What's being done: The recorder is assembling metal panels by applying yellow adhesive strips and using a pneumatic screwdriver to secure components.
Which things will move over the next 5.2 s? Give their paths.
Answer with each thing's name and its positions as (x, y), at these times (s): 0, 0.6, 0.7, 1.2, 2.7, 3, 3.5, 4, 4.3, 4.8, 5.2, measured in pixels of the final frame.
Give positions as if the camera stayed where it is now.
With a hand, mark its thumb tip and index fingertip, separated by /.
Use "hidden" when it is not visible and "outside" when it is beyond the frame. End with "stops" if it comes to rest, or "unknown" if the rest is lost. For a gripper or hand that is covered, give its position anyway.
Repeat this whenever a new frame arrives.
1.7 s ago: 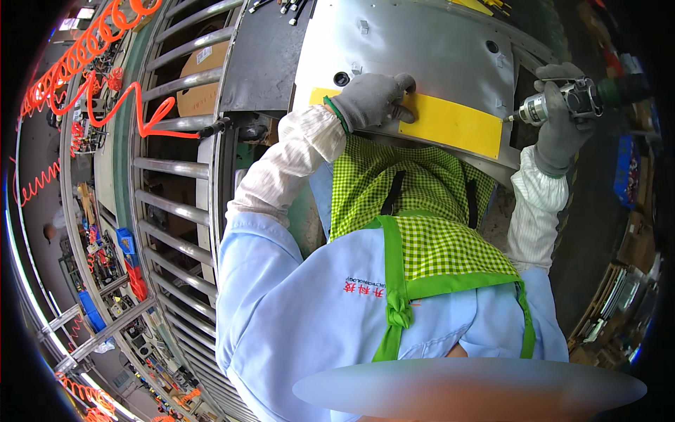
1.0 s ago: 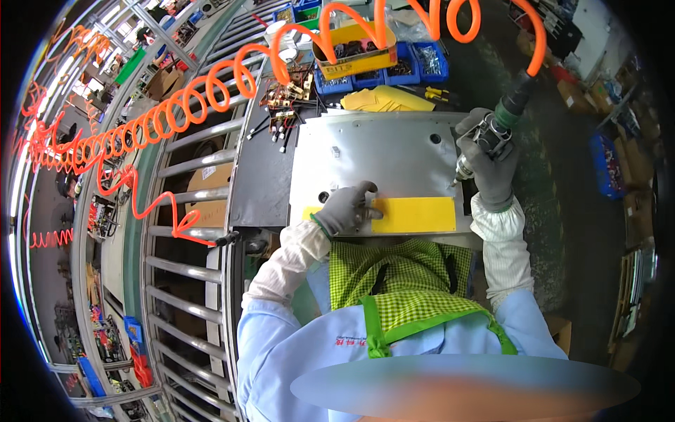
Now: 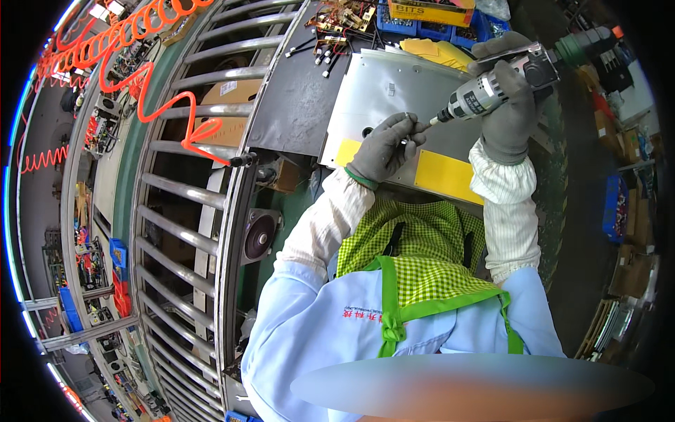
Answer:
silver and green pneumatic screwdriver: (506, 83) (509, 94) (510, 94) (513, 96) (487, 119) (477, 129) (457, 153) (458, 142) (482, 102) (504, 82) (499, 85)
small metal screw: (425, 126) (432, 134) (432, 133) (427, 128) (425, 168) (422, 178) (417, 182) (415, 183) (417, 182) hidden hidden
left hand: (404, 120)/(414, 119) (414, 131)/(423, 130) (414, 131)/(423, 129) (412, 130)/(425, 127) (424, 161)/(425, 167) (422, 175)/(418, 176) (405, 199)/(413, 200) (404, 186)/(413, 194) (390, 159)/(408, 168) (404, 124)/(417, 120) (402, 116)/(419, 120)
right hand: (502, 66)/(502, 45) (505, 77)/(508, 53) (507, 77)/(509, 53) (511, 78)/(514, 58) (480, 111)/(479, 86) (458, 129)/(460, 103) (432, 160)/(438, 131) (429, 147)/(434, 114) (447, 102)/(455, 79) (495, 73)/(499, 42) (499, 70)/(495, 53)

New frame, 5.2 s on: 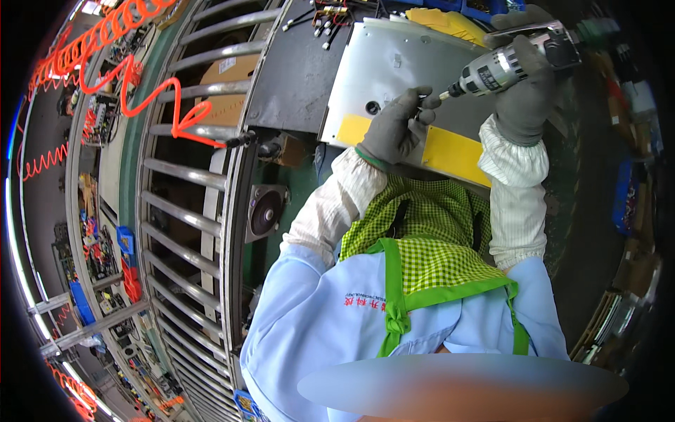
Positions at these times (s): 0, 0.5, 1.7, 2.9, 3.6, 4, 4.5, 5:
silver and green pneumatic screwdriver: (519, 62) (519, 62) (479, 73) (393, 11) (177, 161) (168, 185) (210, 235) (228, 222)
small metal screw: (423, 97) (426, 109) (434, 124) hidden hidden hidden hidden hidden
left hand: (409, 90)/(427, 95) (435, 117)/(423, 113) (424, 129)/(433, 122) (343, 147)/(344, 138) (242, 246)/(245, 239) (218, 248)/(221, 245) (169, 262)/(174, 261) (191, 238)/(184, 215)
right hand: (519, 45)/(514, 26) (517, 47)/(517, 14) (457, 72)/(462, 42) (361, 13)/outside (158, 166)/(139, 146) (155, 195)/(134, 174) (214, 259)/(190, 225) (233, 238)/(208, 218)

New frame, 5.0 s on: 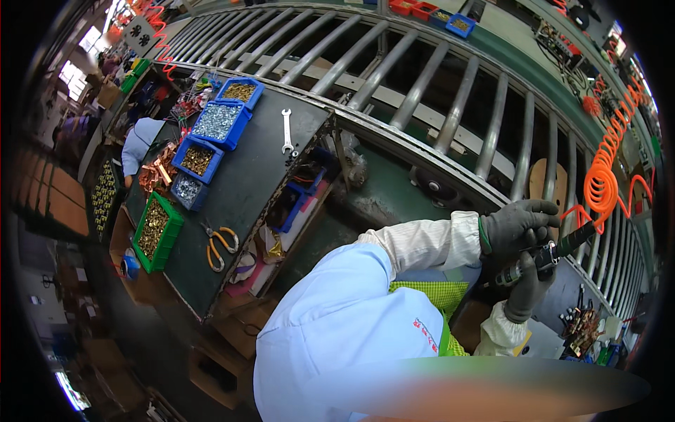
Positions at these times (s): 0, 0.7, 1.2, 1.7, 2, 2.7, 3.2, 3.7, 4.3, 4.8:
silver and green pneumatic screwdriver: (540, 260) (591, 340) (564, 410) (509, 288) (566, 256) (533, 259) (588, 264) (562, 376) outside outside
left hand: (546, 218)/(554, 210) (540, 271)/(544, 275) (534, 344)/(531, 351) (523, 334)/(517, 337) (506, 300)/(522, 299) (567, 183)/(567, 189) (581, 238)/(583, 234) (580, 226)/(580, 220) (538, 339)/(534, 344) (479, 412)/(480, 410)
right hand: (528, 257)/(545, 235) (582, 326)/(607, 316) (566, 400)/(577, 399) (496, 307)/(520, 272) (549, 269)/(564, 254) (520, 283)/(536, 253) (568, 279)/(579, 267) (558, 373)/(564, 368) unknown

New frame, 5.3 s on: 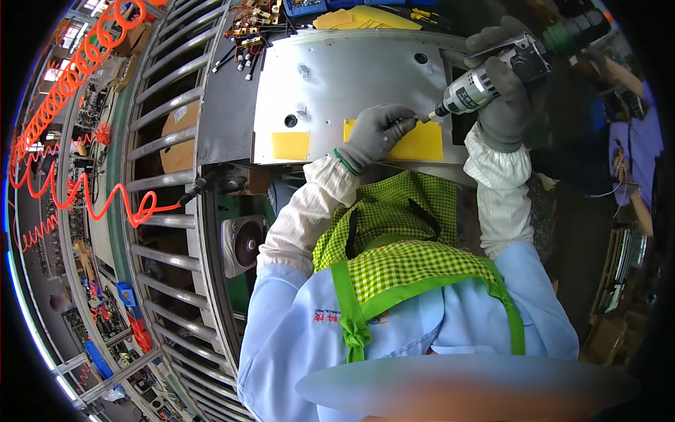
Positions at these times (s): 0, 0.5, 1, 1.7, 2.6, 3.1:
silver and green pneumatic screwdriver: (504, 73) (499, 87) (504, 113) (493, 122) (489, 124) (485, 119)
small metal screw: (420, 118) (431, 132) (444, 152) (444, 155) (442, 158) (442, 162)
left hand: (413, 125)/(413, 119) (426, 142)/(429, 134) (434, 160)/(438, 153) (416, 178)/(419, 189) (417, 188)/(413, 194) (413, 191)/(412, 191)
right hand: (498, 64)/(505, 22) (488, 83)/(490, 39) (490, 110)/(499, 71) (458, 120)/(477, 88) (455, 125)/(480, 83) (457, 126)/(468, 84)

